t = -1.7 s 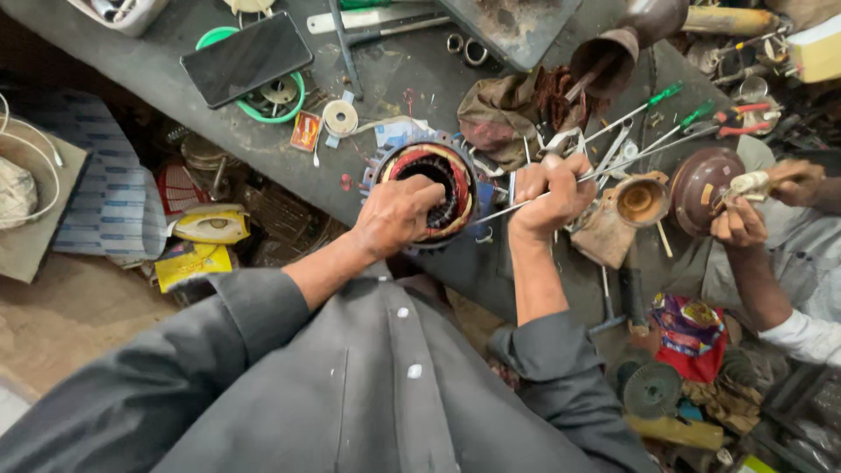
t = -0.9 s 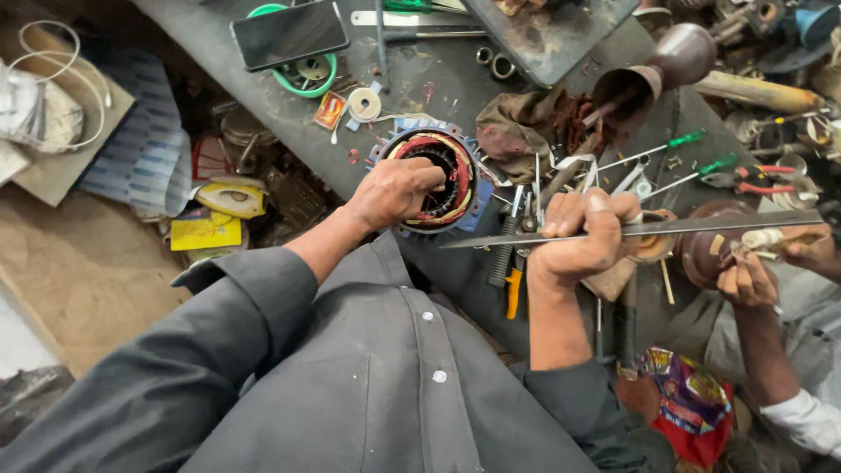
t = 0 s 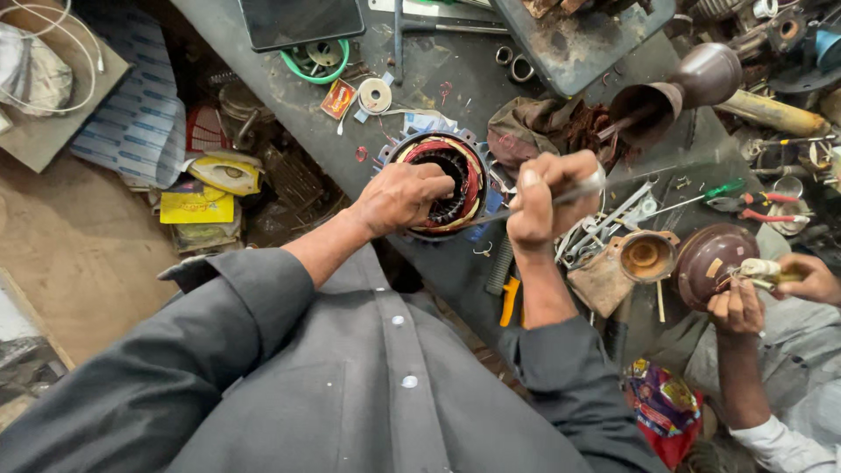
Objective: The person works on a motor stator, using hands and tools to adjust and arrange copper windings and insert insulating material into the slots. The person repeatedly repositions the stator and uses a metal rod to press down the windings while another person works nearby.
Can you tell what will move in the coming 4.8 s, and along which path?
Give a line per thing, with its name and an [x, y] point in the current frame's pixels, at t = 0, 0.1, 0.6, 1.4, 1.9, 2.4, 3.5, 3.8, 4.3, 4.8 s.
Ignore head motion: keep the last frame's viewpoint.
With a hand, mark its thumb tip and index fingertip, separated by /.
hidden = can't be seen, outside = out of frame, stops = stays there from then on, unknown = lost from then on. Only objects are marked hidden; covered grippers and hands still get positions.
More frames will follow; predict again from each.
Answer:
blue motor stator with copper windings: [439, 184] [437, 186] [445, 178] [434, 189] [431, 189] [440, 193] [443, 196] [444, 196] [446, 195] [456, 201]
long flat metal file: [578, 192] [597, 161] [628, 136] [517, 232] [521, 222] [572, 247] [569, 240] stops
left hand: [435, 197]/[443, 194] [437, 200]/[443, 195] [447, 213]/[446, 194] [433, 203]/[440, 197] [432, 203]/[450, 191] [420, 304]/[439, 293] [436, 252]/[441, 244] [451, 244]/[464, 230] [441, 239]/[444, 235] [422, 243]/[446, 235]
right hand: [537, 171]/[549, 182] [540, 154]/[552, 164] [553, 143]/[568, 149] [467, 205]/[468, 186] [454, 216]/[450, 196] [537, 218]/[549, 192] [467, 230]/[461, 222] [466, 234]/[460, 229] [469, 234]/[456, 230] [475, 235]/[459, 230]

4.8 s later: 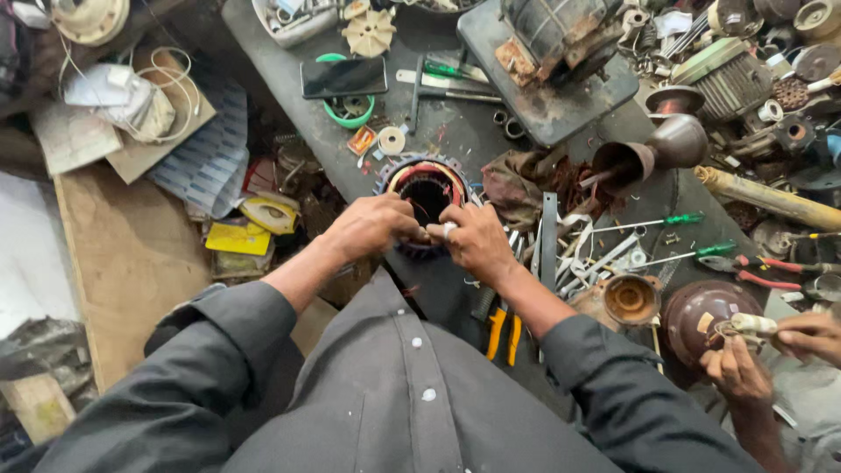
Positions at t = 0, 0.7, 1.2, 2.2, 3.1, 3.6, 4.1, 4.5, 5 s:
blue motor stator with copper windings: [427, 202] [410, 186] [394, 190] [411, 205] [409, 198] [413, 193] stops
left hand: [396, 238]/[418, 234] [361, 183]/[361, 168] [380, 218]/[384, 202] [442, 178]/[451, 174] [407, 210]/[406, 198] [402, 227]/[408, 230] [341, 159]/[343, 151] [359, 226]/[354, 203] [363, 212]/[363, 205]
right hand: [443, 238]/[429, 231] [477, 205]/[488, 176] [452, 186]/[453, 170] [449, 260]/[447, 250] [464, 241]/[462, 238] [438, 245]/[442, 238] [397, 232]/[412, 214] [417, 227]/[429, 217] [412, 228]/[420, 228]

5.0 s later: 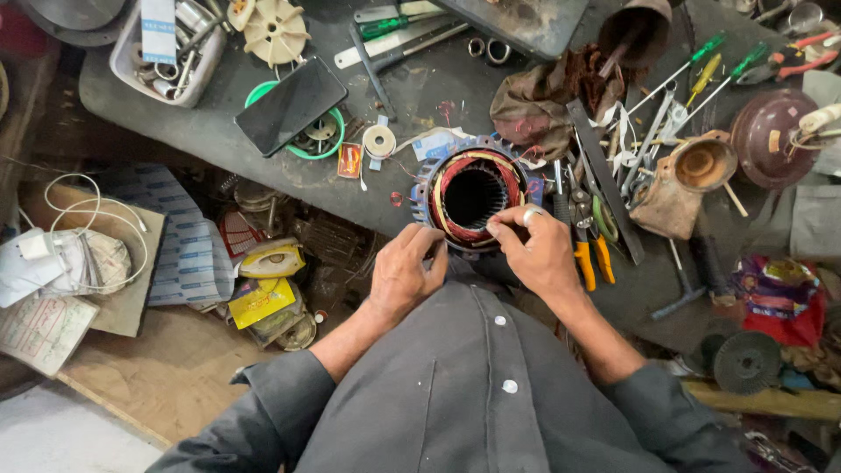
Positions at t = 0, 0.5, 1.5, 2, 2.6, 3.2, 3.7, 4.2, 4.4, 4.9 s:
blue motor stator with copper windings: [474, 197] [477, 195] [486, 200] [489, 198] [490, 189] [486, 193] [479, 196] [487, 195] stops
left hand: [442, 244]/[440, 239] [444, 226]/[430, 220] [496, 211]/[507, 202] [486, 156]/[501, 129] [522, 168]/[526, 149] [426, 208]/[422, 197] [444, 189]/[442, 186] [471, 165]/[473, 162] [468, 160]/[475, 156] [465, 194]/[485, 181]
right hand: [494, 227]/[498, 222] [493, 220]/[498, 215] [493, 215]/[499, 214] [535, 215]/[544, 201] [518, 177]/[513, 179] [516, 137]/[499, 114] [516, 172]/[507, 166] [500, 166]/[484, 158] [478, 191]/[474, 174] [475, 213]/[467, 211]

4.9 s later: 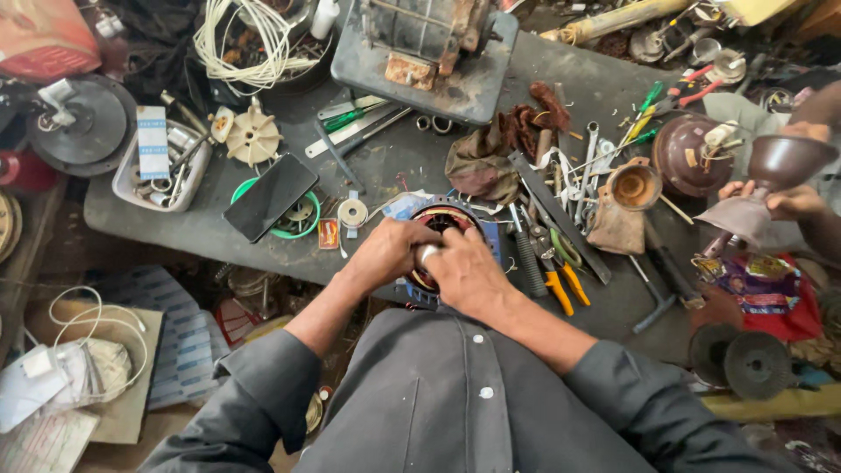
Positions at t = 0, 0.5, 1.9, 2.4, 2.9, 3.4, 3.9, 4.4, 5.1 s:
blue motor stator with copper windings: [444, 247] [442, 254] [402, 255] [416, 259] [410, 248] [433, 247] [432, 241] [440, 252] [431, 244]
left hand: [427, 253]/[441, 238] [410, 256]/[419, 224] [336, 278]/[339, 271] [355, 270]/[358, 269] [404, 314]/[377, 295] [395, 317]/[392, 316] [381, 294]/[380, 292] [444, 322]/[434, 322] [459, 316]/[461, 310]
right hand: [437, 268]/[431, 268] [517, 217]/[518, 206] [393, 198]/[388, 179] [408, 201]/[411, 192] [458, 216]/[451, 208] [469, 182]/[457, 189] [466, 192]/[459, 192] [493, 231]/[487, 218] [483, 237]/[483, 233]

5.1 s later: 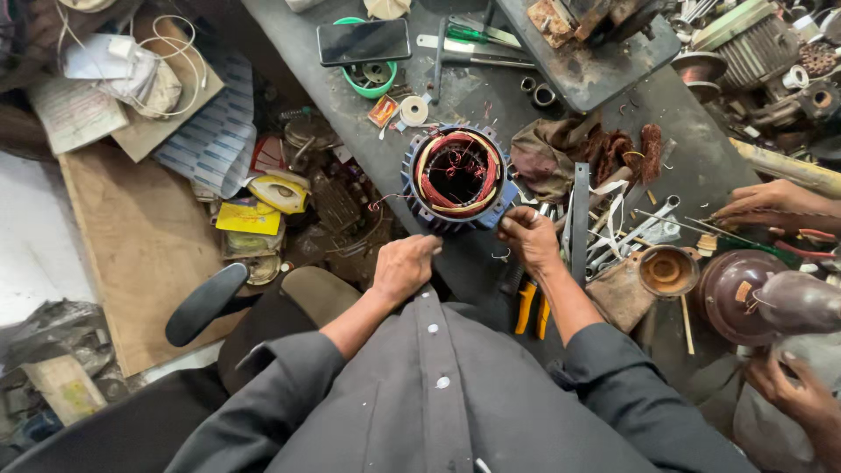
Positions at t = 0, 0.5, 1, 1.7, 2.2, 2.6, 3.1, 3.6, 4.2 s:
left hand: [431, 248]/[437, 246] [343, 281]/[325, 265] [353, 281]/[350, 252] outside [420, 134]/[416, 139] [422, 149]/[418, 150] [431, 86]/[432, 83] [437, 78]/[436, 77] [407, 145]/[404, 141]
right hand: [505, 221]/[508, 218] [573, 260]/[590, 239] [504, 315]/[506, 300] [498, 298]/[508, 292] [430, 242]/[431, 241] [470, 258]/[463, 257] [532, 307]/[535, 301] [537, 335]/[547, 333] [494, 267]/[505, 255]

